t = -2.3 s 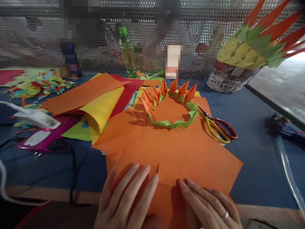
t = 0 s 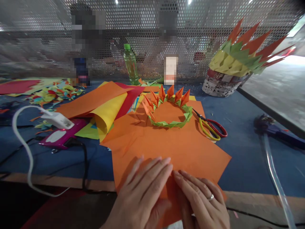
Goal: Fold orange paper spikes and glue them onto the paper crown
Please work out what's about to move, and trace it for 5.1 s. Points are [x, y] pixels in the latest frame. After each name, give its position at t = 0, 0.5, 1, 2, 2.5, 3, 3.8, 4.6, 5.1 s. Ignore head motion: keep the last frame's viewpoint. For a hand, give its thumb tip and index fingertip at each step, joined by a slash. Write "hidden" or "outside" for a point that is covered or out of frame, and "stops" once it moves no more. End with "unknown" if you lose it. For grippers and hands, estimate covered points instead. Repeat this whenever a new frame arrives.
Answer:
small orange paper square: [173, 165] [169, 166] [167, 167] [171, 170] [170, 167] [164, 168] [164, 174] [162, 170] [162, 167]
left hand: [162, 192]/[170, 169] [173, 226]/[172, 179] [153, 206]/[150, 170] [169, 205]/[168, 172] [172, 201]/[170, 171] [145, 178]/[150, 162] [149, 189]/[159, 188] [151, 194]/[154, 189] [159, 196]/[156, 182]
right hand: [186, 191]/[177, 179] [187, 192]/[178, 180] [185, 187]/[177, 177] [207, 190]/[198, 181] [183, 175]/[186, 161] [182, 174]/[180, 163] [183, 177]/[174, 176] [170, 191]/[170, 182] [169, 181]/[174, 182]

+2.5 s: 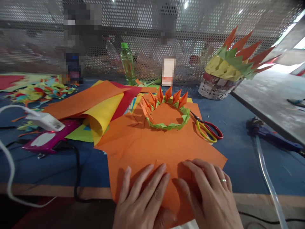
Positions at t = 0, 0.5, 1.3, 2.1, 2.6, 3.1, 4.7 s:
small orange paper square: [169, 170] [164, 172] [164, 178] [161, 174] [160, 170] [160, 169] [162, 168]
left hand: [171, 206]/[169, 175] [144, 182]/[149, 167] [148, 194]/[158, 193] [151, 200]/[154, 194] [159, 201]/[155, 186] [149, 201]/[157, 192] unknown
right hand: [181, 178]/[185, 164] [181, 177]/[180, 166] [183, 181]/[173, 180] [169, 195]/[169, 186] [168, 185]/[173, 185] [168, 183]/[174, 186] [176, 186]/[174, 175]

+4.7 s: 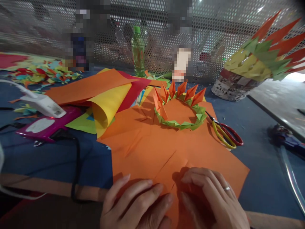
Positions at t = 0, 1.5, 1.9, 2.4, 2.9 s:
small orange paper square: [173, 172] [174, 177] [175, 178] [173, 184] [173, 190]
right hand: [188, 194]/[187, 182] [193, 194]/[184, 187] [195, 196]/[184, 189] [180, 191]/[185, 177] [185, 189]/[184, 175]

